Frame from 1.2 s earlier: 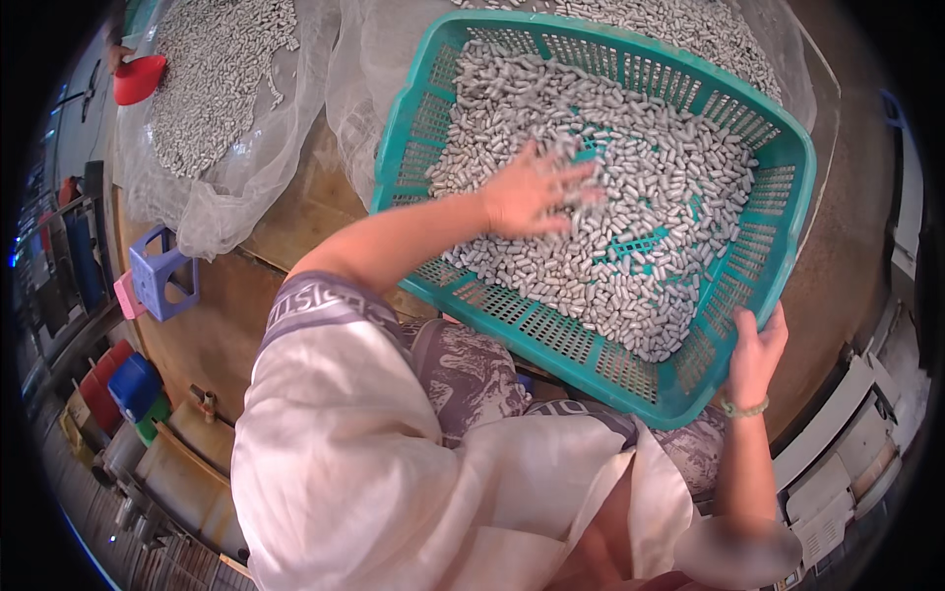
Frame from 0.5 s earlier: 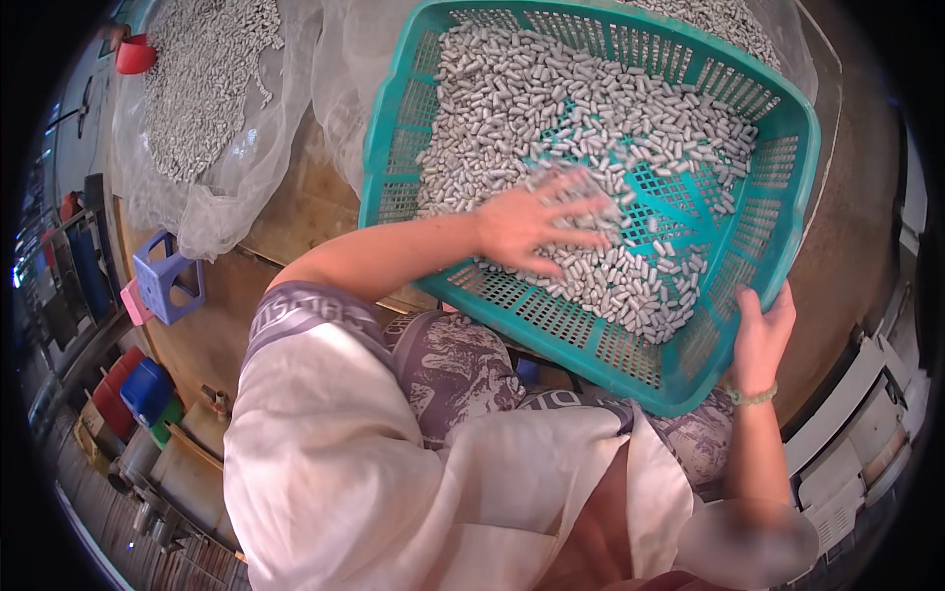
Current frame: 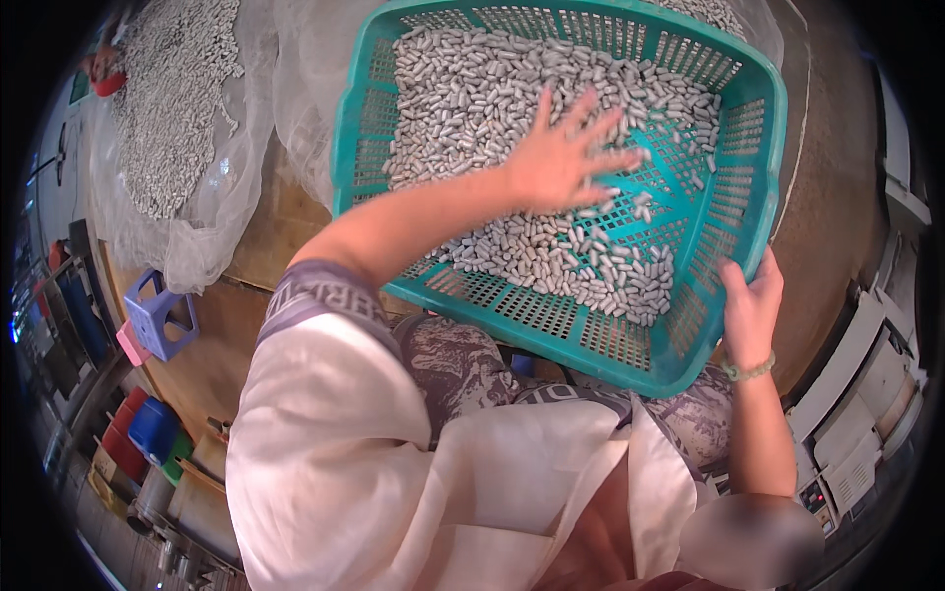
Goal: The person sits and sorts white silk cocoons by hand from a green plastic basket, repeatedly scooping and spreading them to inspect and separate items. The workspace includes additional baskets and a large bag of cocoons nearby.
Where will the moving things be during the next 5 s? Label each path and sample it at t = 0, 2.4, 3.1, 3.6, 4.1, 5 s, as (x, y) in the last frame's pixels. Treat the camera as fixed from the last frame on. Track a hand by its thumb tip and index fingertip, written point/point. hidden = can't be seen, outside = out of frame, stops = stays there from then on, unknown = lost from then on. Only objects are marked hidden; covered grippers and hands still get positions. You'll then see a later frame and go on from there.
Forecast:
batch of white silk cocoons: (524, 155) (511, 136) (521, 149) (515, 161) (503, 151) (512, 160)
left hand: (613, 188)/(641, 156) (644, 277)/(644, 267) (672, 161)/(685, 157) (521, 82)/(509, 48) (633, 215)/(660, 180) (607, 131)/(626, 94)

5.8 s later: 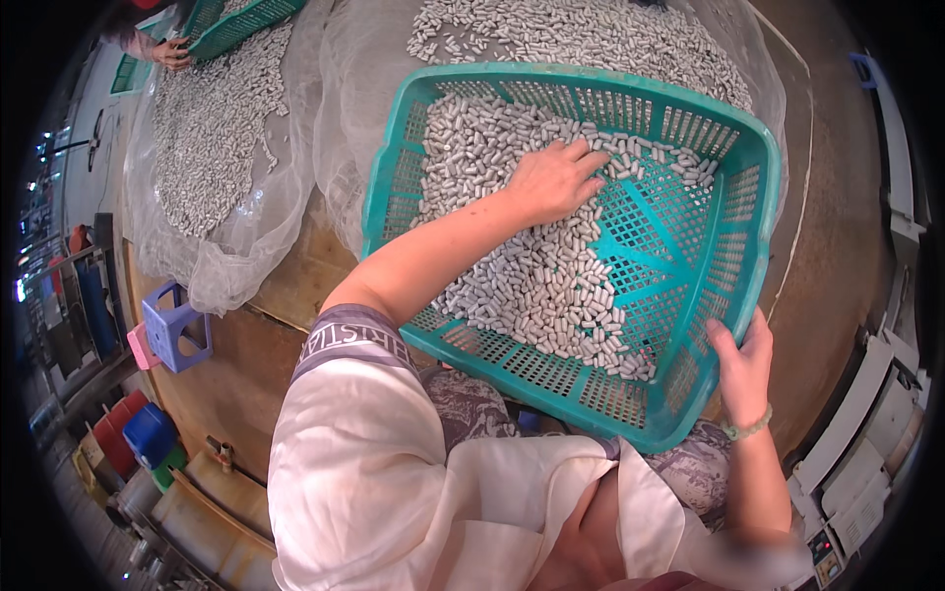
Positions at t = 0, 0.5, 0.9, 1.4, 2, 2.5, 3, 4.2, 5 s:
batch of white silk cocoons: (529, 225) (528, 225) (528, 225) (526, 225) (521, 231) (523, 223) (520, 221) (544, 218) (546, 215)
left hand: (600, 187)/(603, 158) (603, 186)/(606, 159) (589, 202)/(600, 179) (601, 202)/(607, 173) (526, 165)/(531, 120) (630, 299)/(666, 285) (546, 346)/(581, 325) (519, 186)/(486, 158) (496, 269)/(477, 253)
right hand: (713, 319)/(717, 296) (713, 322)/(716, 296) (712, 321)/(715, 295) (712, 321)/(718, 294) (721, 322)/(723, 300) (724, 312)/(728, 293) (727, 309)/(730, 293) (727, 309)/(725, 294) (742, 283)/(738, 278)

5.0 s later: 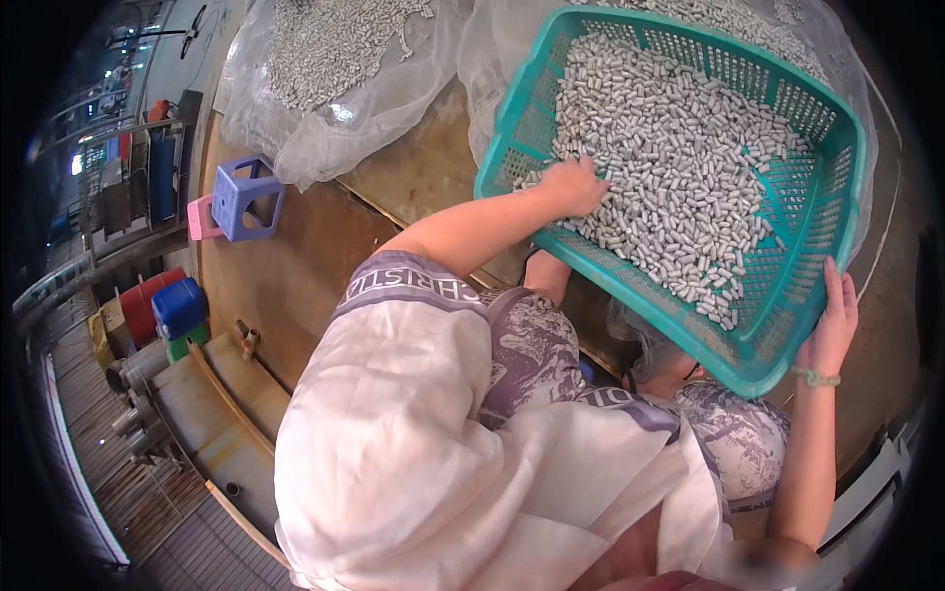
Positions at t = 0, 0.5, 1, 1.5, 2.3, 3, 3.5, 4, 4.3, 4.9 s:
green plastic basket: (679, 185) (676, 181) (676, 185) (676, 184) (676, 183) (681, 189) (681, 188) (690, 185) (695, 190) (702, 190)
left hand: (608, 198)/(592, 182) (591, 186)/(574, 176) (580, 201)/(566, 183) (576, 201)/(566, 198) (601, 158)/(592, 149) (613, 231)/(648, 234) (704, 215)/(734, 210) (729, 243)/(761, 243) (690, 180)/(711, 162) (672, 271)/(681, 254)
right hand: (829, 263)/(824, 261) (826, 271)/(822, 272) (827, 268)/(822, 268) (824, 272)/(820, 267) (824, 271)/(818, 265) (822, 272)/(813, 265) (829, 268)/(825, 264) (827, 257)/(820, 250) (808, 260)/(801, 257) (806, 257)/(798, 250)

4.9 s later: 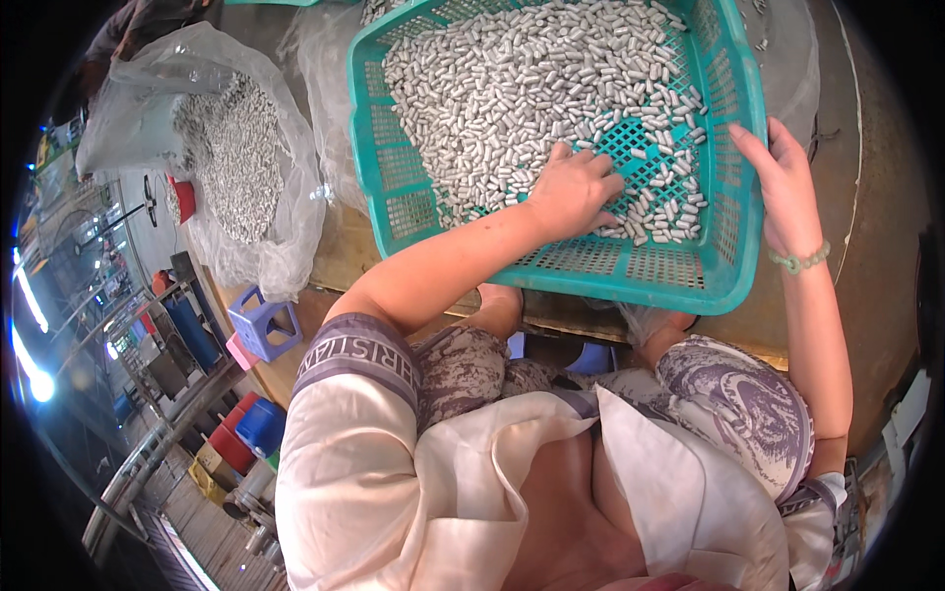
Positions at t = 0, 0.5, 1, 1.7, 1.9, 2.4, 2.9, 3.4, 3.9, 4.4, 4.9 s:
green plastic basket: (558, 136) (558, 133) (563, 132) (574, 158) (575, 157) (582, 155) (582, 154) stops
batch of white silk cocoons: (529, 106) (528, 97) (532, 94) (548, 117) (544, 115) (549, 113) (566, 116) (550, 111) stops
left hand: (607, 223)/(606, 201) (583, 170)/(607, 148) (618, 244)/(658, 226) (562, 228)/(566, 217) (558, 234)/(563, 222) (555, 242)/(561, 238) (609, 255)/(612, 258) (616, 255)/(622, 245) (628, 273)/(638, 268) (648, 275)/(650, 271) (664, 242)/(667, 236)
right hand: (734, 126)/(726, 120) (736, 128)/(728, 122) (729, 129)/(725, 129) (734, 206)/(728, 196) (733, 203)/(725, 193) (728, 206)/(721, 193) (721, 208)/(714, 192) (722, 209)/(715, 199) stops

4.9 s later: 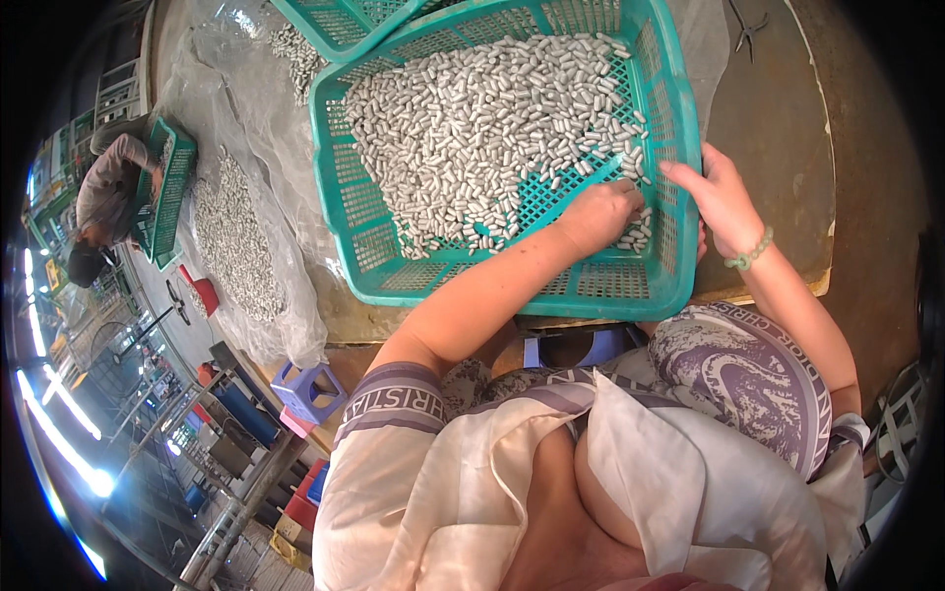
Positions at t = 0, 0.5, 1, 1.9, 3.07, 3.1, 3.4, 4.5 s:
batch of white silk cocoons: (478, 130) (478, 130) (476, 131) (476, 132) (486, 134) (482, 137) (470, 139) (501, 138)
left hand: (634, 217)/(635, 210) (636, 216)/(634, 211) (638, 210)/(625, 198) (635, 147)/(634, 136) (489, 89)/(482, 85) (435, 75)/(427, 72) (290, 111)/(273, 105) (499, 213)/(507, 173)

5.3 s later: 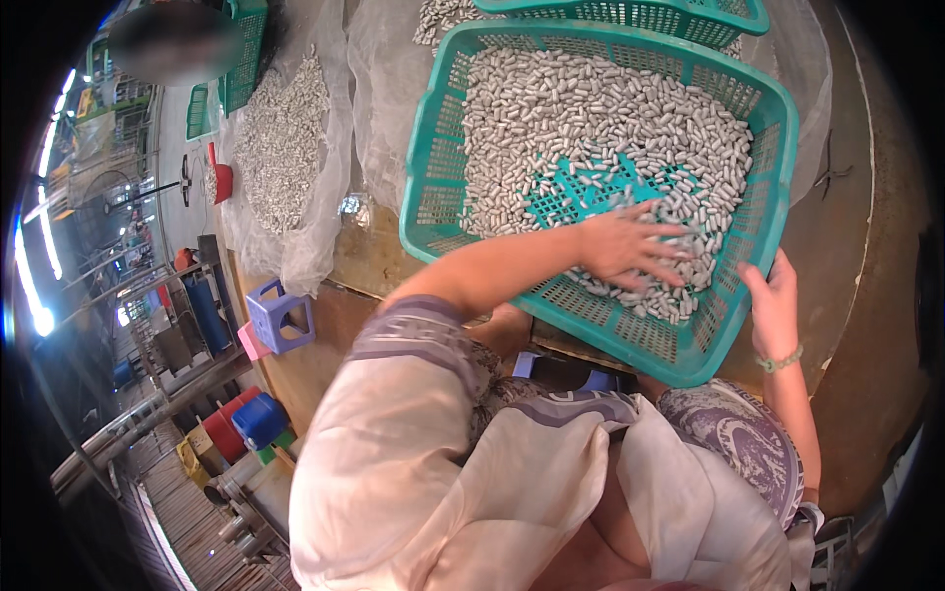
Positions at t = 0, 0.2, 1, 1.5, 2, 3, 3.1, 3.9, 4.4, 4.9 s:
left hand: (639, 285)/(674, 278) (655, 206)/(677, 182) (615, 214)/(591, 190) (551, 237)/(521, 212) (478, 178)/(470, 173) (518, 238)/(530, 234) (522, 241)/(528, 232) (525, 246)/(532, 238) (539, 249)/(546, 243) (581, 277)/(583, 270)

